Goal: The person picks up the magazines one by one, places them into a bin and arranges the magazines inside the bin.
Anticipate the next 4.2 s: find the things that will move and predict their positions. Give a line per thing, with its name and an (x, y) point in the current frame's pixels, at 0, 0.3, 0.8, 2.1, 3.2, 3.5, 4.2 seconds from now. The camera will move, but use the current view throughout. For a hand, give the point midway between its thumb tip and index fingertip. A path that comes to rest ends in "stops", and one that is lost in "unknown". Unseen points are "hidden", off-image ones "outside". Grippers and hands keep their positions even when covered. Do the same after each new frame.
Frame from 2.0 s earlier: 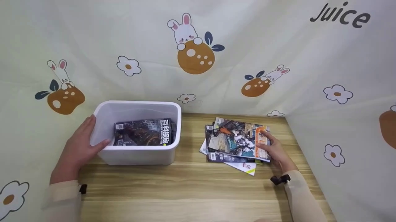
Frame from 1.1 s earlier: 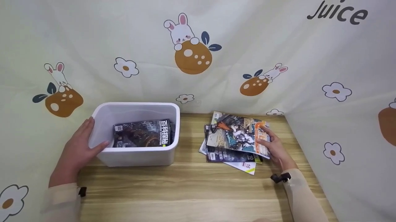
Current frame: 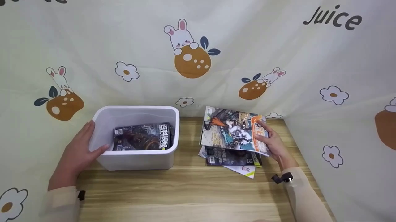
magazine with orange and white robot cover: (235, 131) (232, 129) (222, 124) (181, 122) (158, 123) (154, 123) (145, 124)
right hand: (255, 130) (252, 127) (244, 122) (204, 115) (180, 115) (175, 115) (165, 116)

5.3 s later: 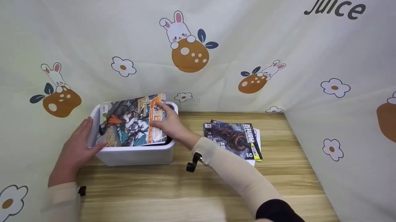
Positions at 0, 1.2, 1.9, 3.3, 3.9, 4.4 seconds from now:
magazine with orange and white robot cover: (132, 122) (132, 123) (135, 126) (142, 134) stops
right hand: (150, 114) (148, 118) (146, 119) (216, 128) (243, 133) (245, 136)

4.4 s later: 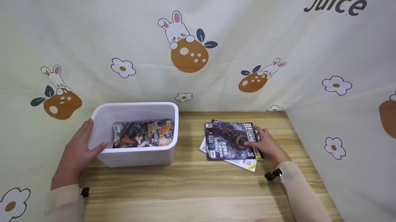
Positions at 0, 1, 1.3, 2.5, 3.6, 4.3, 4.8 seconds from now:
dark magazine with spacecraft cover: (231, 142) (231, 142) (231, 142) (234, 140) (227, 121) (219, 116) (215, 115)
right hand: (247, 136) (244, 139) (245, 139) (247, 133) (244, 117) (240, 113) (235, 110)

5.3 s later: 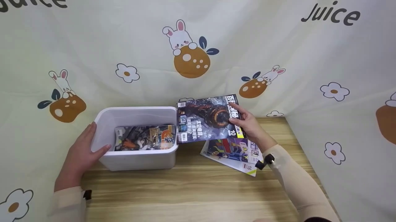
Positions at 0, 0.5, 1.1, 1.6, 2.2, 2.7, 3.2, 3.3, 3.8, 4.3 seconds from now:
dark magazine with spacecraft cover: (209, 119) (200, 119) (183, 120) (172, 120) (159, 123) (151, 126) (150, 127) (148, 128) (140, 130) (139, 131)
right hand: (228, 112) (219, 111) (203, 111) (191, 111) (176, 113) (168, 118) (163, 121) (161, 120) (153, 123) (150, 123)

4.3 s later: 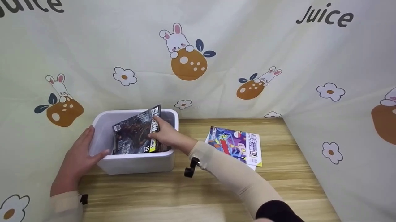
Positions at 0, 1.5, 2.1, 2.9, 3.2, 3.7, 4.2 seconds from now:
dark magazine with spacecraft cover: (137, 134) (139, 135) (141, 141) stops
right hand: (148, 126) (151, 134) (210, 131) (249, 145) (248, 146) stops

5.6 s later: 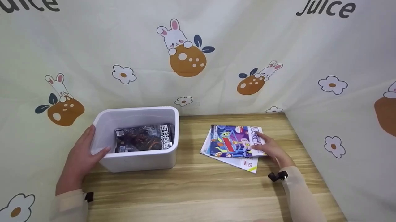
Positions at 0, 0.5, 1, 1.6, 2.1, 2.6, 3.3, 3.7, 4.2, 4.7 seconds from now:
colorful purple cartoon magazine: (238, 141) (236, 140) (236, 134) (235, 128) (233, 124) (228, 120) (219, 117) (212, 115) (201, 114) (187, 117)
right hand: (251, 141) (251, 138) (253, 134) (253, 129) (252, 125) (249, 120) (241, 115) (235, 113) (224, 112) (210, 113)

